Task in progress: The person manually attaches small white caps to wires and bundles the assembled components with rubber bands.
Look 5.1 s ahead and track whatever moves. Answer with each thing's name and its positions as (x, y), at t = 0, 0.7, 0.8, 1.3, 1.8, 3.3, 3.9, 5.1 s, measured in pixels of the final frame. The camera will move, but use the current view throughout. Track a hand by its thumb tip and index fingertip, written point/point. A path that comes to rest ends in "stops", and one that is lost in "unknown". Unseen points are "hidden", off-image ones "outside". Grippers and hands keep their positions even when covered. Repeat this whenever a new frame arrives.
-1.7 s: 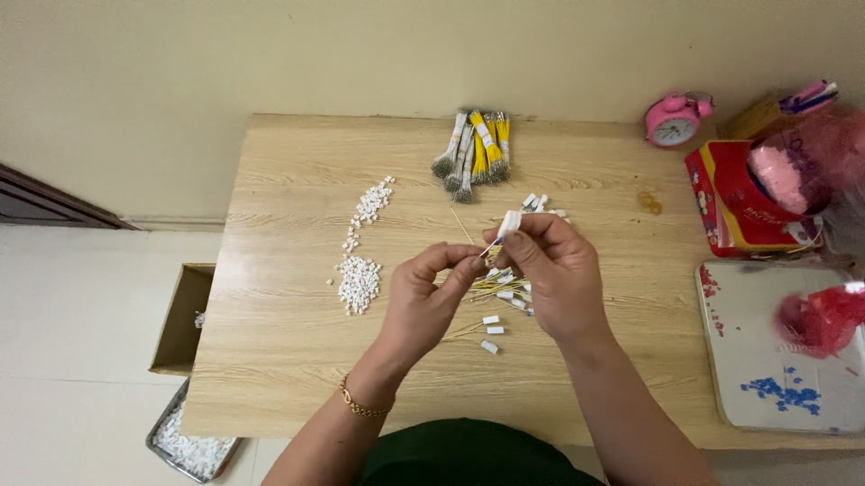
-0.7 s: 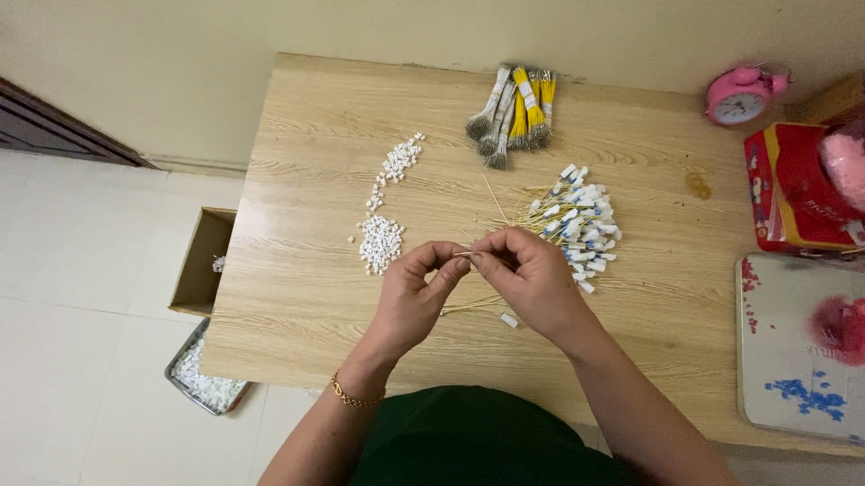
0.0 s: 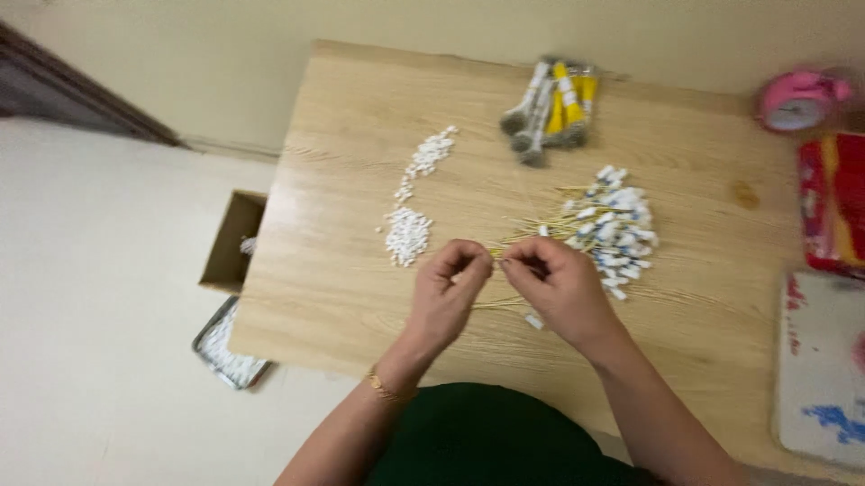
yellow-white wire pair with white connector: (503, 259) (508, 262) (510, 263) (506, 263) (500, 268) (499, 281) hidden (506, 294)
left hand: (485, 261)/(487, 261) (384, 234)/(378, 229) (381, 233)/(377, 231) (461, 259)/(470, 248) (476, 269)/(485, 257) (477, 279)/(484, 273) (463, 304)/(464, 298) (483, 264)/(485, 266)
right hand: (507, 266)/(507, 262) (507, 263)/(508, 274) (509, 262)/(511, 274) (509, 264)/(507, 271) (504, 271)/(504, 273) (500, 281)/(500, 286) (512, 267)/(517, 270) (562, 255)/(560, 239)

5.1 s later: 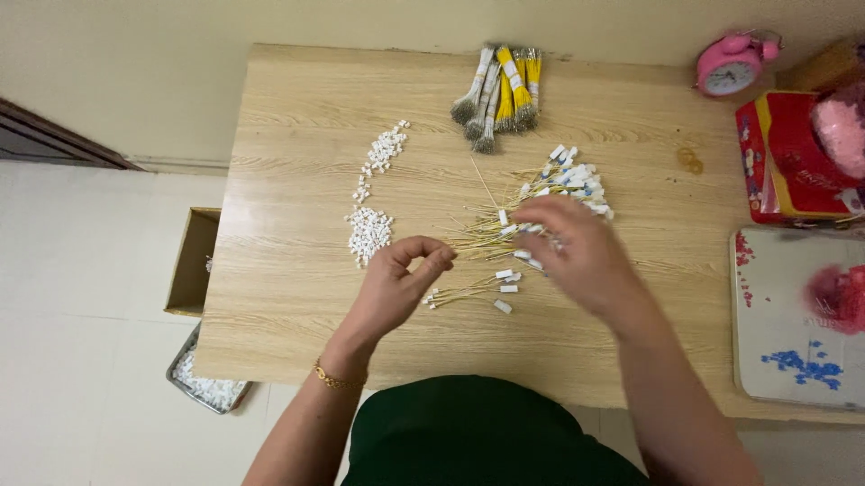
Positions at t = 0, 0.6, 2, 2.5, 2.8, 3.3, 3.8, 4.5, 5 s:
yellow-white wire pair with white connector: (480, 243) (449, 254) (463, 241) (456, 251) (452, 264) (455, 269) (455, 266) (465, 289) (474, 285)
small white cap: hidden hidden hidden (418, 246) (440, 255) (444, 261) (446, 262) (432, 297) hidden
left hand: (448, 256)/(451, 258) (449, 261)/(454, 256) (357, 222)/(355, 221) (408, 246)/(417, 236) (429, 255)/(440, 248) (431, 261)/(443, 252) (436, 263)/(445, 256) (427, 302)/(429, 299) (427, 289)/(427, 276)
right hand: (521, 239)/(519, 223) (466, 255)/(465, 257) (471, 256)/(475, 265) (467, 257)/(470, 267) (466, 265)/(471, 270) (467, 268)/(471, 272) (461, 267)/(465, 272) (466, 289)/(469, 289) (503, 224)/(514, 222)

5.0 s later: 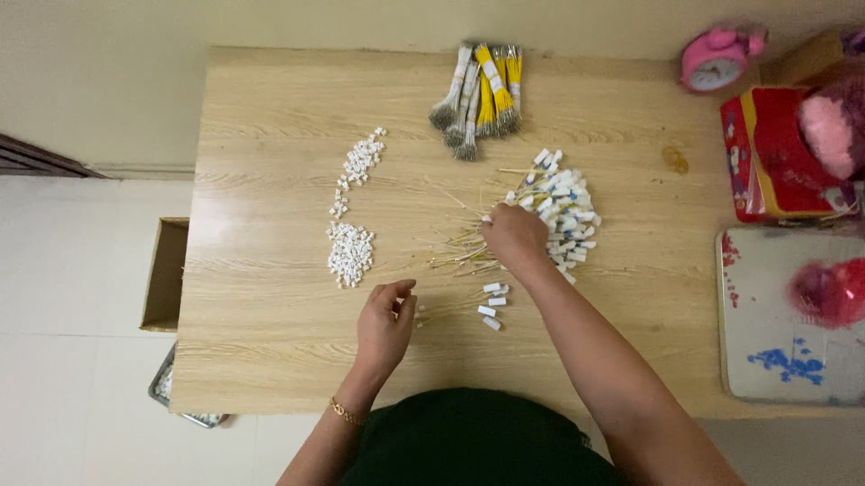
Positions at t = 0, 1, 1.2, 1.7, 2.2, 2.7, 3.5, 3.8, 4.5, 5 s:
yellow-white wire pair with white connector: (473, 212) (478, 291) (469, 299) (477, 290) (432, 296) (439, 297) (434, 293) (452, 281) (452, 271) (437, 292)
left hand: (411, 298)/(410, 284) (444, 298)/(451, 283) (477, 298)/(477, 266) (429, 293)/(429, 288) (436, 284)/(432, 279) (436, 286)/(437, 280) (434, 289)/(433, 291) (382, 244)/(377, 238) (414, 253)/(418, 248) (431, 282)/(437, 275)
right hand: (486, 224)/(498, 221) (541, 254)/(529, 253) (507, 266)/(500, 266) (547, 253)/(542, 256) (442, 289)/(439, 274) (457, 283)/(457, 282) (451, 291)/(450, 288) (461, 282)/(462, 282) (460, 270)/(457, 274) (452, 282)/(451, 282)

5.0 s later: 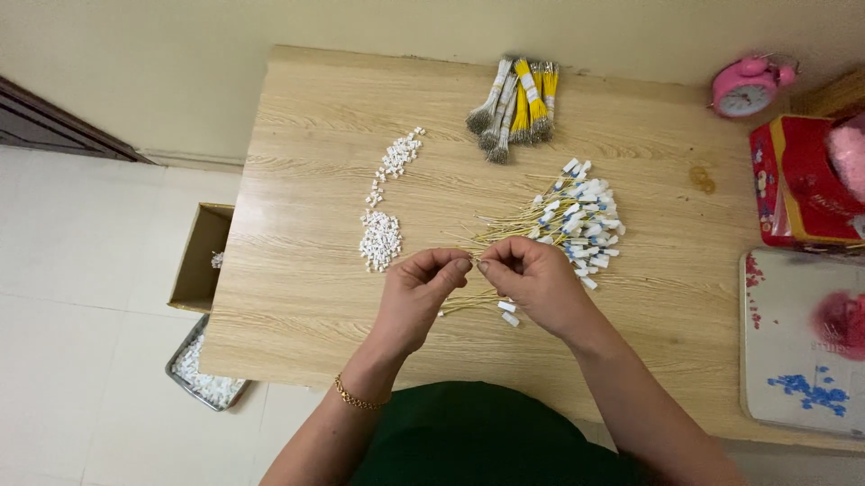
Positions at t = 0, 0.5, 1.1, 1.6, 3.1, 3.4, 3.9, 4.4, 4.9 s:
yellow-white wire pair with white connector: (478, 261) (477, 266) (475, 269) (480, 271) (483, 276) (482, 287) (492, 296) (482, 293) (482, 293)
yellow-white wire pair with white connector: hidden hidden hidden hidden hidden hidden hidden (533, 219) (509, 248)
small white cap: (470, 259) (470, 263) (452, 259) (464, 266) (473, 275) (465, 288) (466, 299) hidden hidden
left hand: (464, 265)/(470, 260) (463, 267)/(470, 265) (437, 252)/(452, 254) (453, 266)/(464, 257) (467, 278)/(471, 265) (457, 289)/(461, 274) (460, 310)/(463, 301) (446, 290)/(445, 279) (500, 261)/(497, 252)
right hand: (484, 266)/(483, 268) (482, 270)/(481, 272) (480, 269)/(480, 276) (481, 274)/(486, 279) (481, 279)/(488, 281) (479, 291)/(482, 294) (490, 294)/(492, 295) (544, 226)/(533, 218) (526, 252)/(517, 233)

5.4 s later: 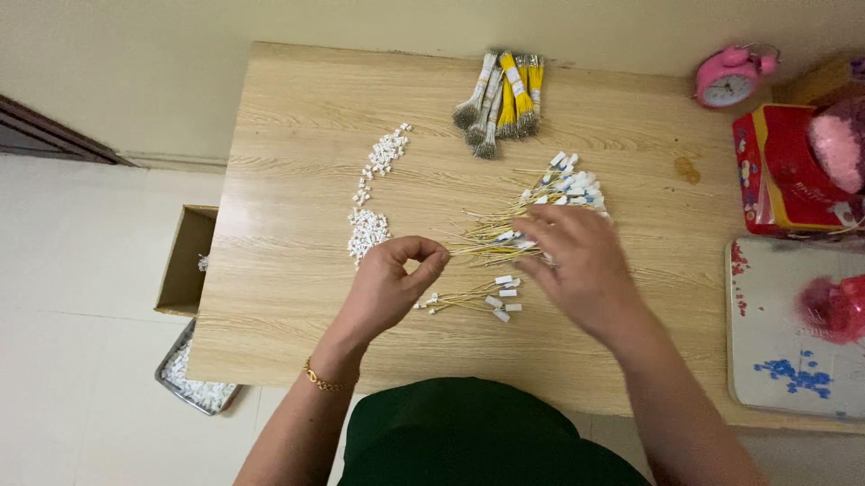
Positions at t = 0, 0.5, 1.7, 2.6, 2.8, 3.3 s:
yellow-white wire pair with white connector: (482, 248) (458, 252) (475, 263) (480, 265) (479, 267) (483, 255)
left hand: (445, 257)/(444, 259) (450, 260)/(454, 256) (400, 231)/(394, 225) (388, 232)/(383, 224) (391, 234)/(385, 226) (416, 236)/(417, 231)
right hand: (517, 261)/(516, 226) (466, 257)/(466, 256) (475, 264)/(476, 271) (481, 265)/(481, 273) (479, 268)/(479, 275) (486, 258)/(484, 264)

